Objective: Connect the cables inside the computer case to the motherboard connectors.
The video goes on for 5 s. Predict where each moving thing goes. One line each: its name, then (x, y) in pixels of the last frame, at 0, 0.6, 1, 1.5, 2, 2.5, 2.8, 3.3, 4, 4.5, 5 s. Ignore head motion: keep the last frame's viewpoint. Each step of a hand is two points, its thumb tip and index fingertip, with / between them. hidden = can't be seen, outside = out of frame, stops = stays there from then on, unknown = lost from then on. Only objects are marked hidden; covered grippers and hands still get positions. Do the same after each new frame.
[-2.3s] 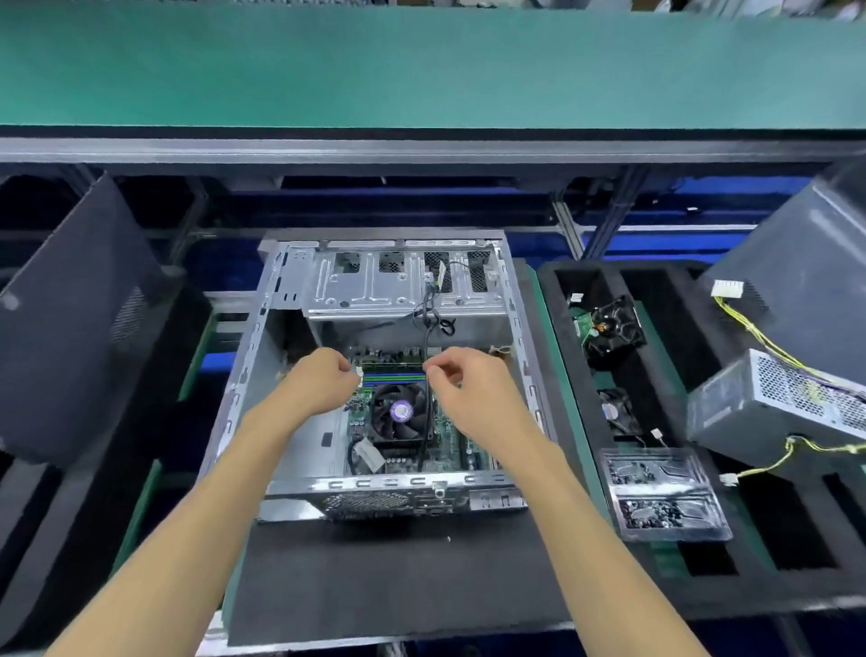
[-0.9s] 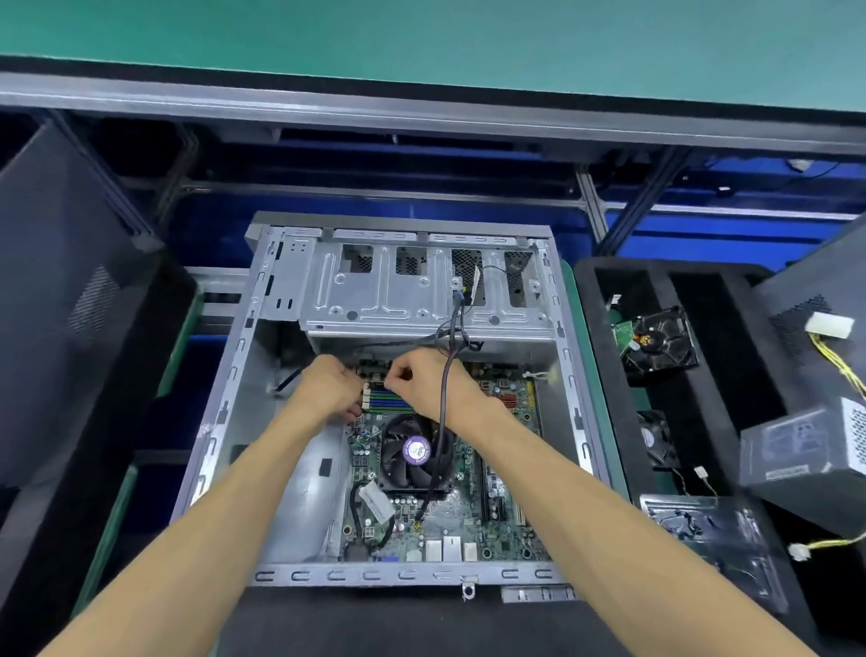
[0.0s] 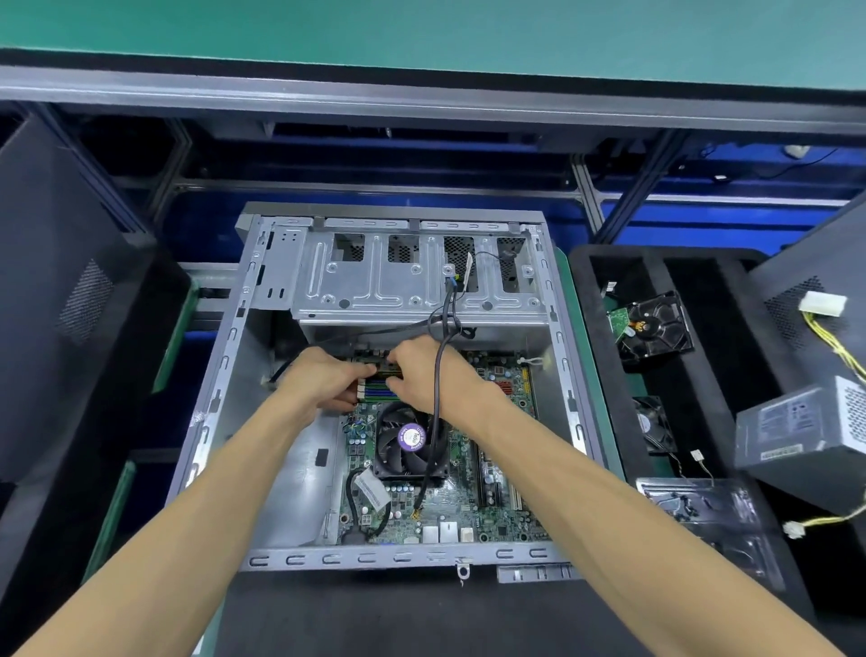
thin black cable with green connector: (453, 314) (453, 314) (451, 309) (454, 308) (448, 307) (446, 303) (455, 299) (444, 277) (434, 344) (460, 332) (476, 315)
black cable with yellow connector: (448, 298) (448, 298) (447, 300) (447, 302) (442, 305) (440, 300) (449, 296) (435, 273) (393, 329) (409, 322) (425, 314)
long thick black cable with orange end: (436, 406) (436, 406) (437, 407) (418, 405) (426, 412) (432, 412) (432, 412) (469, 410) (426, 439) (455, 428) (457, 450)
left hand: (376, 370)/(360, 383) (414, 321)/(404, 332) (434, 308)/(442, 314) (413, 301)/(413, 302) (431, 305)/(404, 340) (427, 303)/(411, 338) (428, 297)/(453, 286) (425, 277)/(420, 249) (344, 310)/(376, 280) (404, 356)/(395, 361) (416, 318)/(415, 310)
right hand: (392, 374)/(398, 365) (496, 333)/(502, 355) (450, 312)/(465, 304) (473, 295)/(470, 305) (442, 312)/(463, 312) (434, 318)/(455, 311) (445, 306)/(459, 326) (453, 325)/(476, 317) (412, 388)/(420, 413) (448, 330)/(463, 373) (472, 310)/(473, 314)

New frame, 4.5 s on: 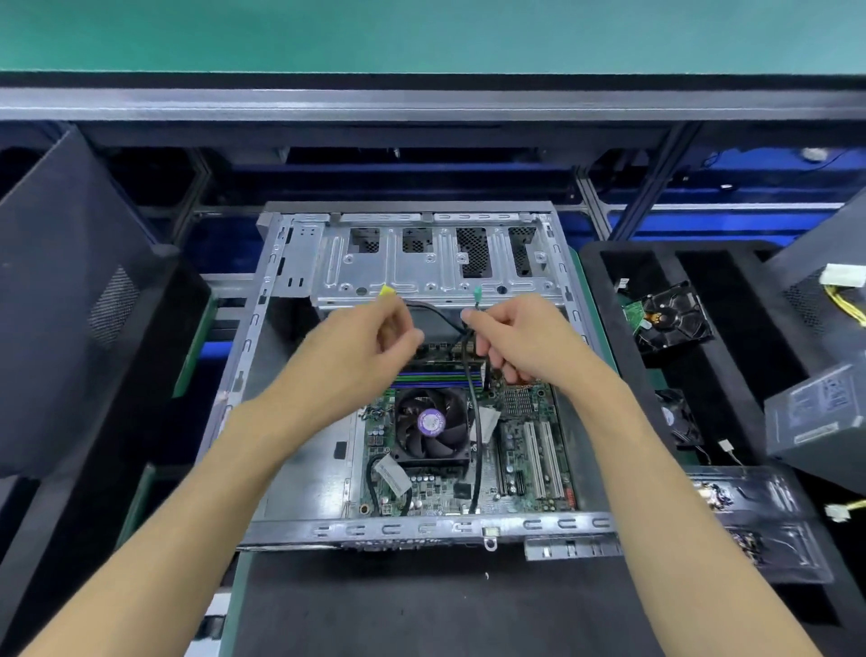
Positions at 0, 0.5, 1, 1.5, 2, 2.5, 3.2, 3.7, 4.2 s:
thin black cable with green connector: (475, 317) (491, 300) (498, 293) (437, 328) (406, 356) (396, 337) (392, 343) stops
black cable with yellow connector: (425, 306) (440, 301) (454, 401) stops
long thick black cable with orange end: (475, 406) (362, 422) stops
left hand: (421, 333)/(413, 338) (432, 299)/(430, 292) (442, 354)/(434, 335) (432, 378)/(447, 381) (420, 445)/(438, 399) (411, 440)/(423, 391) (401, 418)/(406, 420) stops
right hand: (463, 311)/(480, 354) (487, 291)/(488, 295) (500, 273)/(483, 294) (435, 322)/(413, 310) (398, 346)/(395, 348) (380, 340)/(392, 347) (379, 348)/(384, 348) (376, 351)/(381, 351) (371, 354)/(376, 351)

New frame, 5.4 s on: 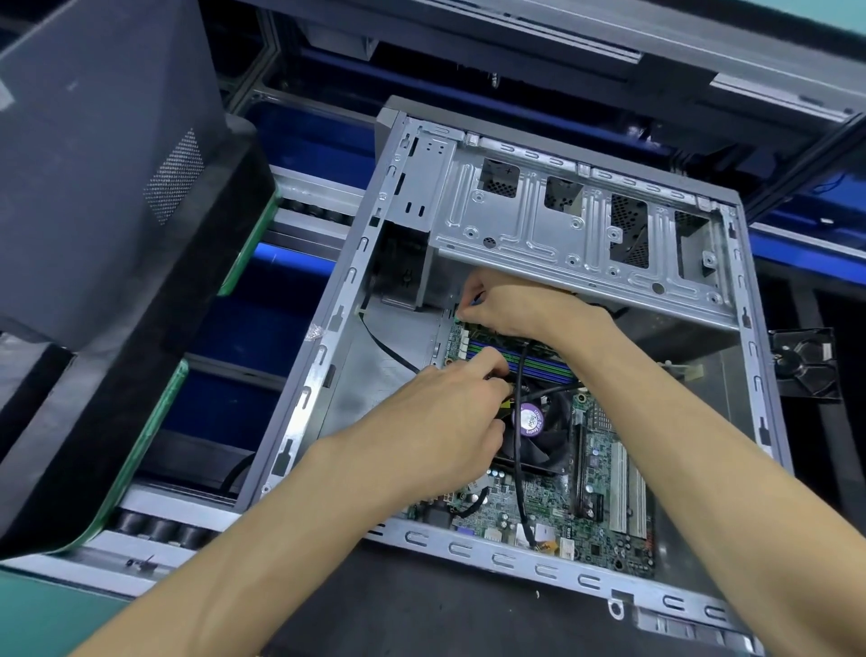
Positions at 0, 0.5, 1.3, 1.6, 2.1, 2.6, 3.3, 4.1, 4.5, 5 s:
thin black cable with green connector: (478, 303) (478, 304) (480, 302) (478, 301) (481, 300) (476, 301) (478, 318) (485, 322) (489, 319) (476, 301)
left hand: (505, 410)/(501, 407) (505, 411)/(505, 401) (504, 413)/(506, 396) (504, 411)/(506, 394) (505, 412)/(508, 390) (505, 410)/(509, 391) (503, 413)/(508, 389) (461, 337)/(436, 327) (439, 315)/(440, 320) (424, 294)/(423, 303)
right hand: (459, 313)/(464, 312) (461, 312)/(465, 314) (464, 308)/(470, 308) (459, 306)/(470, 306) (465, 303)/(470, 303) (456, 311)/(465, 308) (453, 298)/(449, 309) (460, 307)/(469, 326) (461, 302)/(459, 321) (452, 286)/(443, 287)

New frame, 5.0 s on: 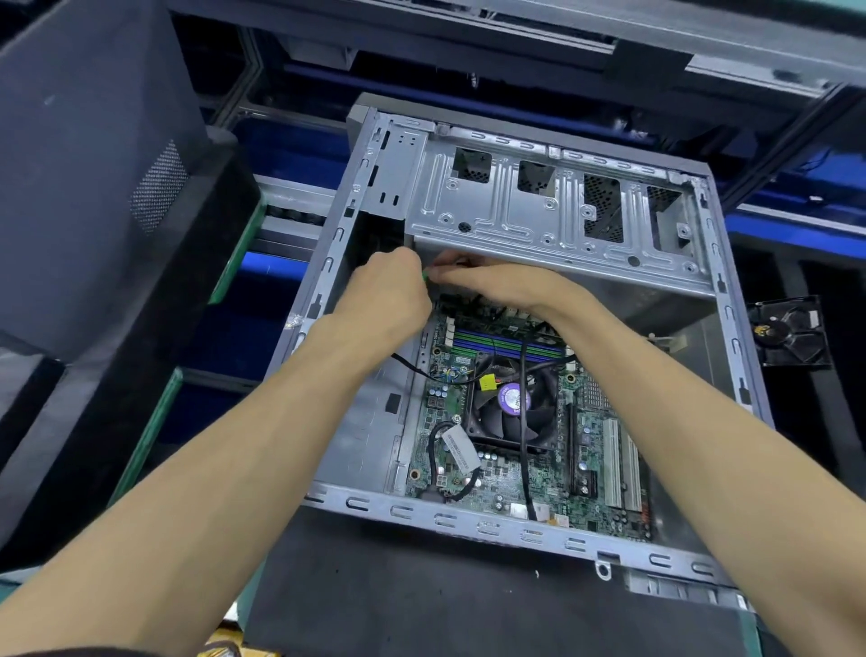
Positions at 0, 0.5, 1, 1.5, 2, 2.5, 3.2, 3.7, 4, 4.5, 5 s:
thin black cable with green connector: (457, 287) (470, 289) (462, 289) (463, 290) (462, 289) (472, 277) (470, 277) (470, 276) (471, 275) (471, 298) (472, 301)
left hand: (406, 283)/(404, 291) (382, 339)/(391, 343) (390, 334)/(400, 333) (382, 336)/(398, 332) (385, 333)/(395, 330) (406, 356)/(438, 296) (411, 352)/(442, 294) (406, 351)/(442, 295) (407, 349)/(443, 295) (399, 341)/(445, 296) (399, 343)/(449, 293)
right hand: (433, 275)/(425, 276) (450, 298)/(457, 297) (441, 302)/(445, 298) (443, 304)/(446, 302) (444, 299)/(447, 296) (499, 261)/(485, 253) (494, 264)/(484, 253) (494, 270)/(484, 257) (490, 268)/(477, 261) (450, 269)/(435, 282) (444, 276)/(440, 292)

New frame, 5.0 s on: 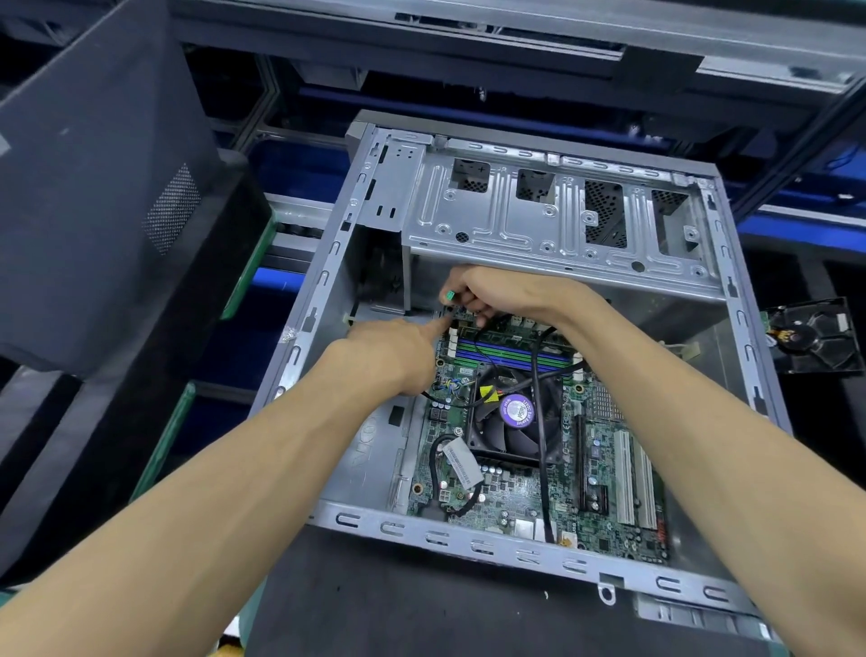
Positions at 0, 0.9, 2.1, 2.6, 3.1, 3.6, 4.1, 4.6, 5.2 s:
thin black cable with green connector: (475, 310) (468, 296) (463, 298) stops
left hand: (402, 355)/(452, 303) (401, 354)/(422, 337) (404, 348)/(403, 355) (404, 352)/(405, 357) (409, 351)/(405, 357) (408, 351)/(407, 352) (406, 349)/(406, 352) (390, 348)/(396, 359) (389, 344)/(391, 366)
right hand: (447, 287)/(443, 302) (443, 310)/(452, 311) (440, 311)/(451, 308) (440, 309)/(447, 306) (449, 310)/(450, 309) (441, 307)/(454, 304) stops

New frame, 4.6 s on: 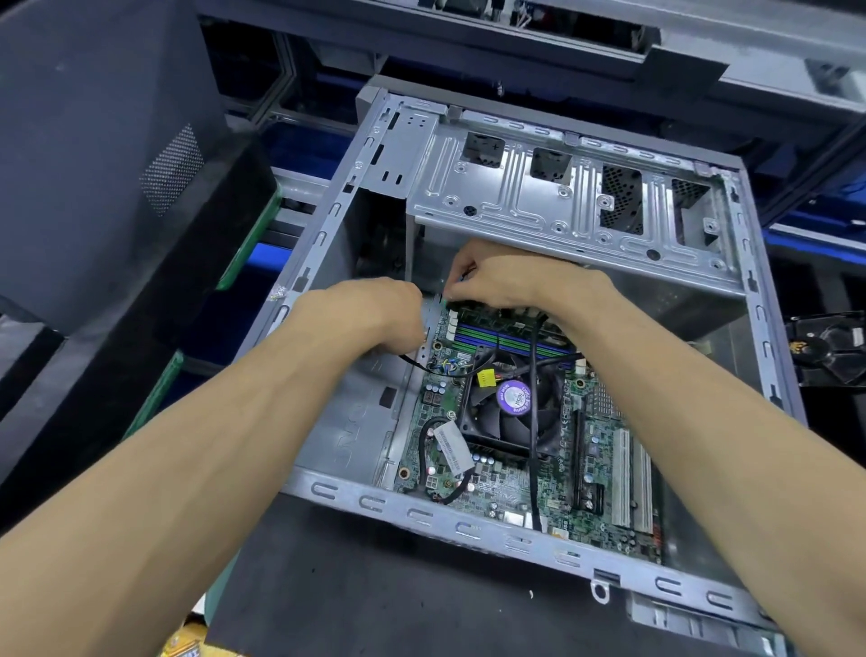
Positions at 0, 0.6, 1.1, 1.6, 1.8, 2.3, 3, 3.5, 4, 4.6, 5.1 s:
thin black cable with green connector: (465, 279) (464, 283) (462, 286) (464, 301) (470, 306) (500, 292) (489, 272) (482, 272) stops
left hand: (387, 325)/(392, 336) (385, 321)/(386, 344) (411, 303)/(415, 284) (438, 307)/(436, 298) (441, 308)/(452, 309) (448, 311)/(437, 297) (445, 285)/(431, 287) (439, 286)/(433, 284) (438, 291)/(427, 292) (437, 287)/(434, 289) (439, 285)/(432, 285)
right hand: (441, 293)/(451, 298) (439, 289)/(456, 291) (438, 290)/(454, 293) (453, 286)/(473, 300) (469, 291)/(493, 311) (525, 180)/(503, 214) (532, 183)/(507, 207) (529, 180)/(507, 208) (531, 178)/(508, 208) (534, 180)/(515, 215) (534, 179)/(515, 212)

